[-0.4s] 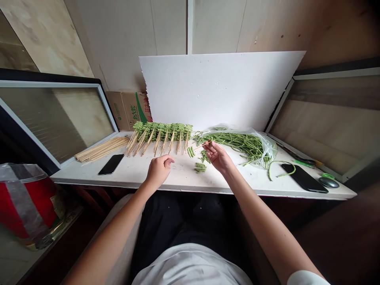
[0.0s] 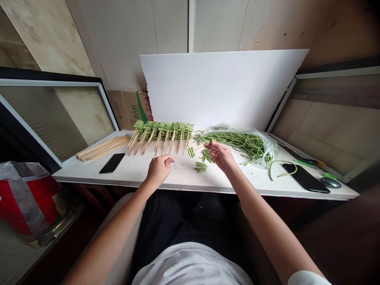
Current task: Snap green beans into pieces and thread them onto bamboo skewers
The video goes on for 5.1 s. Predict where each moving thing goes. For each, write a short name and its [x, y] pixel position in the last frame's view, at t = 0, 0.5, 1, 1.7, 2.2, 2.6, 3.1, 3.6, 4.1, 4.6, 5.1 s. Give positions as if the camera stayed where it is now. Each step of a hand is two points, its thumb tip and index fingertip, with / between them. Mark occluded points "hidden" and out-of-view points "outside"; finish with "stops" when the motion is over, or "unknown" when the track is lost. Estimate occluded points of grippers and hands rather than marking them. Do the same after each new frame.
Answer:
short green bean piece: [211, 143] [204, 148] [193, 150] hidden hidden hidden hidden hidden hidden hidden hidden
short green bean piece: hidden hidden hidden [203, 154] [210, 144] [210, 144] [209, 144] [207, 144] [198, 149] stops
right hand: [212, 142]/[210, 143] [204, 149]/[204, 149] [198, 159]/[199, 158] [202, 156]/[204, 155] [211, 142]/[209, 143] [211, 142]/[210, 143] [210, 143]/[209, 144] [208, 144]/[207, 145] [199, 149]/[199, 150] [196, 151]/[196, 152] [201, 157]/[200, 159]

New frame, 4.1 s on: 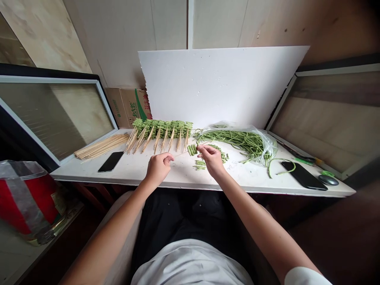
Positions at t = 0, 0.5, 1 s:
right hand: [198, 147]/[198, 148] [195, 150]/[195, 151] [201, 156]/[200, 157]

